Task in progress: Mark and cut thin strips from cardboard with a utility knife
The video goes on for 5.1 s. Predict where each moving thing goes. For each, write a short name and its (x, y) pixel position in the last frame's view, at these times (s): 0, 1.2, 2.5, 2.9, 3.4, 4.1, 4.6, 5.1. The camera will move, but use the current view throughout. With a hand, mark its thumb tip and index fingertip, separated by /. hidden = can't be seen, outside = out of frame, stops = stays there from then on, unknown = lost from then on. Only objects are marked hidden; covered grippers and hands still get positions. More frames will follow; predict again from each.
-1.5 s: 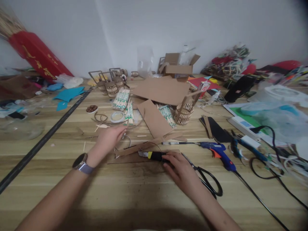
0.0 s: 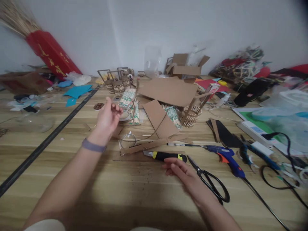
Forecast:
curved brown twine piece: (120, 108) (104, 114) stops
black and yellow utility knife: (167, 156) (167, 156) (208, 162) (208, 155) (211, 158) stops
black scissors: (208, 180) (210, 174) hidden hidden hidden hidden hidden hidden
creased narrow cardboard strip: (153, 144) (158, 143) (161, 195) (157, 192) (152, 176) (156, 176) (155, 172) (150, 181)
straight wide cardboard strip: (141, 157) (141, 157) (141, 157) (141, 157) (141, 157) (141, 157) (141, 157) (153, 153)
left hand: (108, 92)/(111, 107) (140, 150)/(142, 151) (139, 188)/(142, 184) (140, 192)/(143, 183) (128, 174)/(137, 171) (134, 182)/(140, 179) (132, 171)/(133, 168) (125, 155)/(129, 149)
right hand: (170, 162)/(163, 161) (215, 183)/(209, 173) (213, 174)/(214, 164) (206, 167)/(213, 156) (173, 175)/(174, 178) (184, 182)/(177, 169) (180, 170)/(175, 162) (180, 155)/(176, 151)

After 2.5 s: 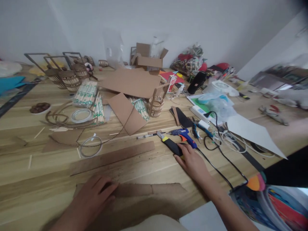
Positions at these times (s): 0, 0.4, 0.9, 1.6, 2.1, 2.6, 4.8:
creased narrow cardboard strip: (135, 189) (131, 188) (124, 175) (129, 172) (127, 168) (122, 179) (122, 179)
straight wide cardboard strip: (115, 157) (115, 157) (115, 157) (115, 157) (115, 157) (120, 152) (121, 171)
left hand: (111, 192)/(115, 186) (112, 196)/(116, 184) (94, 183)/(108, 174) (103, 189)/(111, 183) (100, 178)/(102, 173) (90, 163)/(95, 154) unknown
right hand: (176, 153)/(176, 144) (171, 149)/(175, 138) (143, 166)/(145, 168) (155, 168)/(148, 158) (150, 158)/(146, 152) (150, 145)/(146, 141) (160, 161)/(156, 155)

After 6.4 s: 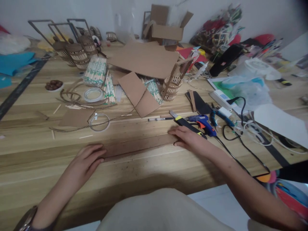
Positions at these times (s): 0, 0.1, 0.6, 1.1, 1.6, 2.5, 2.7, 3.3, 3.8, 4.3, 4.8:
left hand: (101, 160)/(105, 153) (102, 159)/(105, 152) (95, 156)/(100, 154) (93, 158)/(99, 156) (96, 158)/(101, 155) (95, 157)/(100, 154) (95, 157)/(100, 154) (94, 157)/(102, 154) (93, 158)/(102, 155) (94, 158)/(102, 156) (97, 154)/(101, 160)
right hand: (174, 143)/(167, 136) (174, 142)/(167, 135) (172, 141)/(165, 136) (171, 141)/(164, 137) (173, 136)/(164, 133) (172, 136)/(164, 133) (172, 136)/(165, 133) (171, 137)/(166, 133) stops

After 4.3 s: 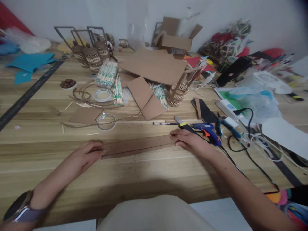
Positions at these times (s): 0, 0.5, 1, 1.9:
straight wide cardboard strip: (138, 144) (139, 144) (145, 142) (144, 143)
left hand: (99, 155)/(106, 154) (102, 152)/(105, 158) (124, 144)/(147, 146) (125, 146)/(143, 146)

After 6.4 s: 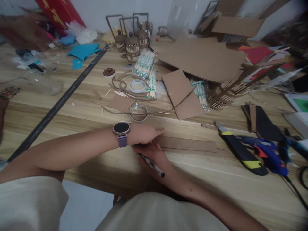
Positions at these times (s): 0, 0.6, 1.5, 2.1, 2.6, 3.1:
black and clear pen: (152, 165) (153, 166) (161, 167) (192, 159) (160, 160) (150, 156)
left hand: (151, 139)/(165, 129) (151, 139)/(165, 129) (150, 140)/(165, 130) (151, 141)/(170, 137) (150, 142)/(168, 145) (151, 141)/(167, 145)
right hand: (142, 158)/(131, 153) (141, 158)/(131, 158) (148, 158)/(138, 155) (172, 152)/(166, 152) (145, 156)/(139, 151) (139, 153)/(132, 148)

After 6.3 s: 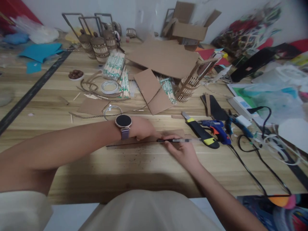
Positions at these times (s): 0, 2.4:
straight wide cardboard strip: (145, 139) (152, 138)
black and clear pen: (178, 140) (212, 152)
left hand: (140, 135)/(163, 138) (151, 135)/(165, 136)
right hand: (166, 141)/(163, 141) (199, 140)/(192, 136)

